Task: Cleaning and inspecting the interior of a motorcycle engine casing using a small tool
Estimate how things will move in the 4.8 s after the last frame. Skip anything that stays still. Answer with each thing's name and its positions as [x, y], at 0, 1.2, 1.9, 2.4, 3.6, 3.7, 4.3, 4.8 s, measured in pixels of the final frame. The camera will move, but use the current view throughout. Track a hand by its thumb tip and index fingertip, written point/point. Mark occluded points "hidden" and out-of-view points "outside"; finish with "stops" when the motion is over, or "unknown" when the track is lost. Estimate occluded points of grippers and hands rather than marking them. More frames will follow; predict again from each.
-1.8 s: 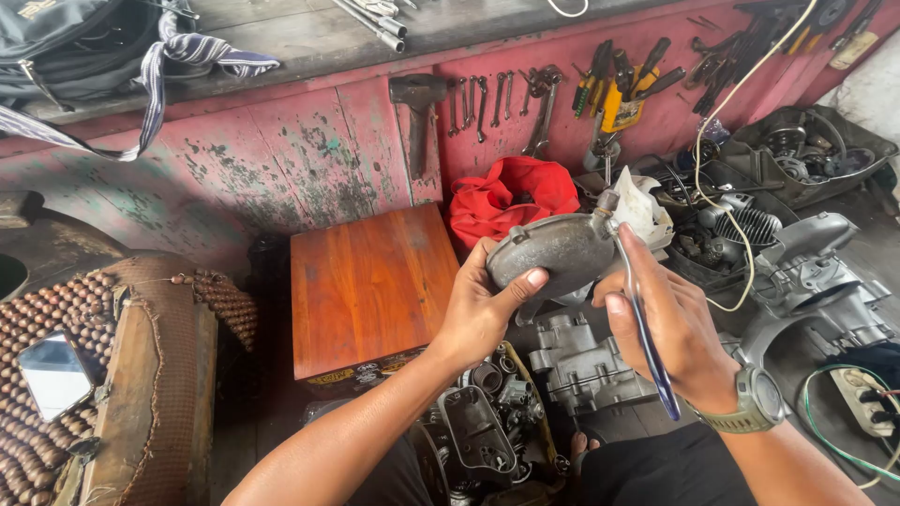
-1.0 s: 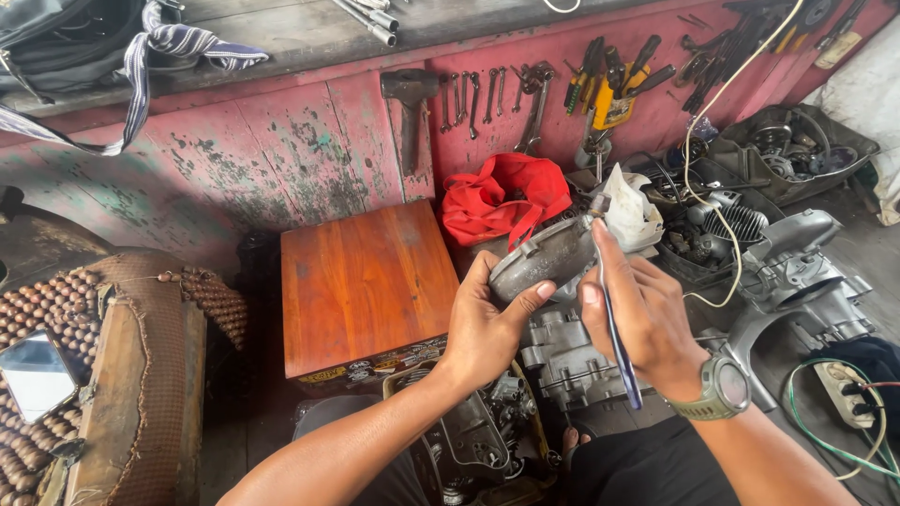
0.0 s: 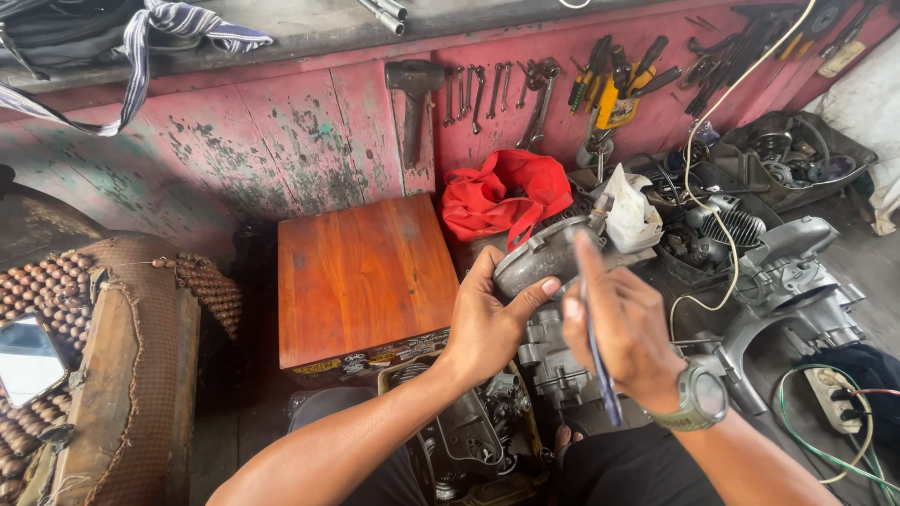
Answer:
blue-handled toothbrush: [593, 332] [568, 332] [557, 345] [551, 348] [560, 353] [552, 371] [597, 331] [582, 335]
left hand: [563, 275]/[528, 279] [548, 276]/[529, 273] [545, 285]/[519, 294] [544, 284]/[515, 297] [546, 290]/[515, 303] [544, 289]/[514, 299] [550, 289]/[522, 289] [537, 274]/[527, 269]
right hand: [572, 300]/[577, 232] [553, 295]/[564, 232] [545, 303]/[565, 245] [542, 298]/[561, 245] [541, 310]/[557, 253] [533, 324]/[546, 265] [579, 287]/[591, 233] [557, 308]/[547, 255]

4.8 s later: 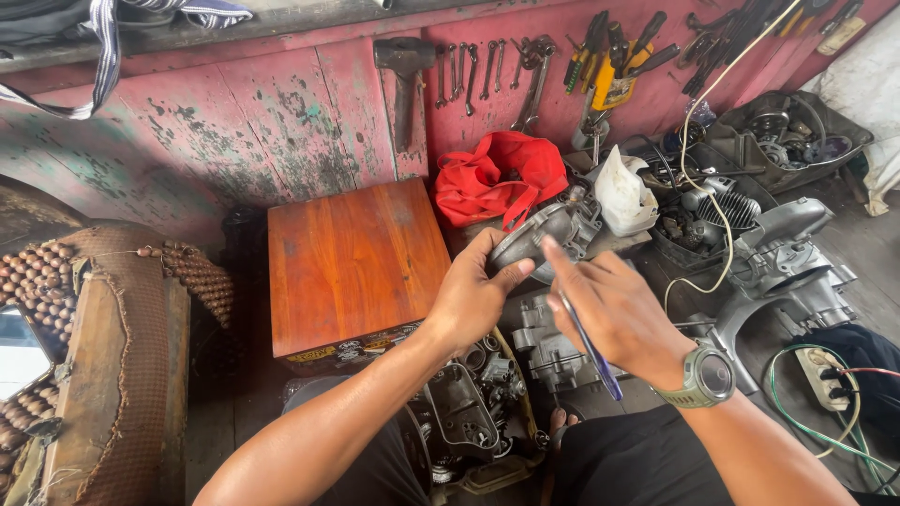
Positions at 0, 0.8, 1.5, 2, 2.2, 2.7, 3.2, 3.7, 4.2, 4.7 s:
round grey metal engine cover: [532, 242] [535, 250] [531, 259] [532, 261] [538, 263] [543, 266] [540, 260] [532, 261] [522, 272] [517, 270]
blue-handled toothbrush: [578, 323] [598, 323] [610, 315] [620, 315] [633, 314] [646, 296] [588, 282] [637, 244] [604, 230] [583, 257]
left hand: [532, 261]/[522, 256] [540, 270]/[530, 264] [541, 272]/[531, 265] [542, 269]/[533, 263] [542, 270]/[532, 262] [542, 269]/[534, 263] [531, 263]/[522, 261] [526, 268]/[516, 267] [525, 282]/[516, 277] [524, 282]/[510, 279]
right hand: [552, 296]/[542, 241] [564, 304]/[543, 261] [576, 292]/[553, 263] [581, 293]/[554, 264] [591, 292]/[564, 263] [608, 274]/[585, 246] [620, 263]/[591, 234] [626, 242]/[626, 225] [582, 225]/[581, 216] [552, 255]/[559, 254]

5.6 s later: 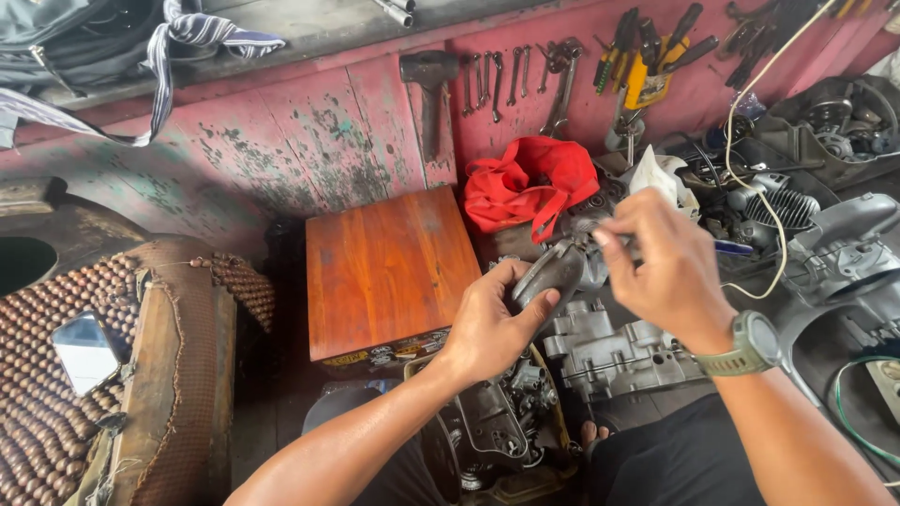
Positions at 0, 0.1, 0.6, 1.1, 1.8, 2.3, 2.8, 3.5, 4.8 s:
blue-handled toothbrush: [661, 245] [640, 251] [649, 243] [632, 256] [641, 256] [633, 262] [629, 264] [633, 260] [648, 262]
left hand: [552, 293]/[539, 292] [553, 294]/[538, 294] [553, 293]/[541, 290] [562, 301]/[547, 297] stops
right hand: [600, 232]/[613, 232] [593, 247]/[597, 250] [611, 236]/[616, 235] [596, 266]/[593, 259] [610, 250]/[607, 247] [596, 270]/[610, 264] [586, 279]/[575, 243] [587, 269]/[577, 233] [594, 270]/[618, 263]

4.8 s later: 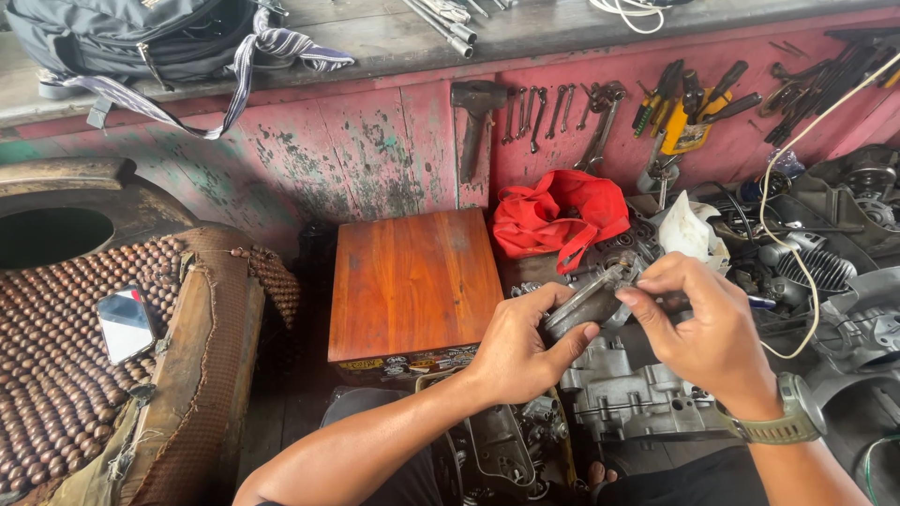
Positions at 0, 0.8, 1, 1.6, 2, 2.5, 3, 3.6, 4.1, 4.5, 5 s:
blue-handled toothbrush: [682, 297] [683, 304] [687, 304] [693, 301] [691, 301] [685, 299] [688, 297] [708, 298] [708, 296] [712, 293] [721, 291]
right hand: [627, 298]/[651, 295] [616, 306]/[647, 309] [619, 303]/[648, 303] [627, 291]/[659, 300] [623, 294]/[653, 299] [621, 300]/[630, 271] [615, 301]/[618, 274] [617, 289]/[613, 275] [614, 297]/[620, 278] [619, 287]/[630, 262] [645, 271]/[661, 271]

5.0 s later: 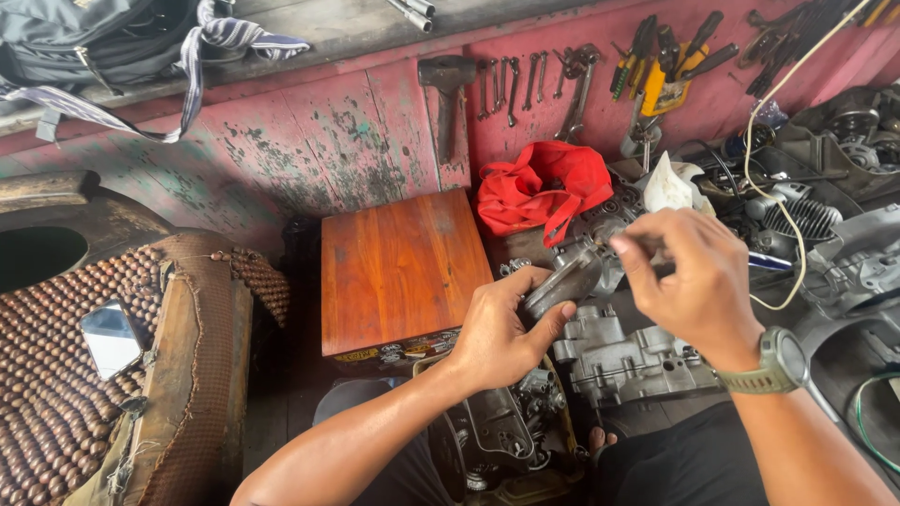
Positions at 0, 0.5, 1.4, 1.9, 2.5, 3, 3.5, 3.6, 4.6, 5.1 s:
round grey metal engine cover: [565, 284] [562, 283] [558, 282] [556, 286] [565, 297] [559, 302] [561, 299] [553, 301] [566, 285] [559, 279]
blue-handled toothbrush: [695, 254] [663, 262] [659, 271] [665, 271] [656, 266] [651, 274] [666, 266] [644, 285] [703, 230] [673, 254]
left hand: [568, 305]/[559, 296] [567, 301]/[559, 295] [569, 299]/[557, 290] [567, 305]/[554, 288] [570, 320]/[564, 295] [572, 326]/[567, 304] [567, 321]/[566, 292] [568, 322]/[569, 296] [543, 280]/[519, 287] [535, 275]/[510, 283]
right hand: [618, 241]/[634, 239] [598, 269]/[607, 272] [586, 267]/[598, 277] [584, 273]/[597, 285] [596, 276]/[608, 289] [579, 293]/[594, 301] [594, 276]/[604, 290] [570, 298]/[584, 307] [680, 229]/[682, 216] [635, 255]/[645, 262]

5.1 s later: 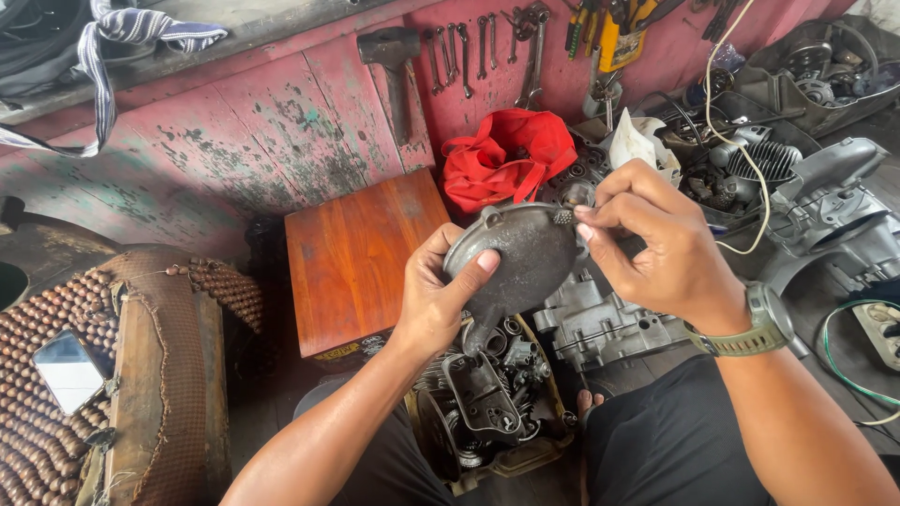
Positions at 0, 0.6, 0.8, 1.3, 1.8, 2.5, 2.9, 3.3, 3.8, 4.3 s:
round grey metal engine cover: [516, 259] [510, 251] [508, 250] [506, 249] [500, 242] [500, 239] [492, 238] [491, 247] [484, 257] [471, 257]
blue-handled toothbrush: [626, 221] [632, 224] [615, 236] [631, 209] [584, 250] [572, 259] [561, 257] [572, 236] [553, 249] [554, 246]
left hand: [491, 257]/[467, 268] [463, 230]/[461, 251] [459, 226]/[463, 245] [458, 226]/[463, 242] [455, 220]/[465, 233] [452, 221]/[460, 235] [451, 219]/[457, 235] [453, 220]/[464, 231] [460, 227]/[455, 243] [446, 225]/[440, 247]
right hand: [587, 225]/[599, 232] [591, 216]/[597, 219] [563, 244]/[573, 251] [570, 224]/[584, 234] [529, 274]/[527, 279] [524, 284]/[518, 292] [533, 274]/[523, 286] [537, 259]/[532, 275] [534, 291]/[516, 303] [520, 293]/[511, 305]

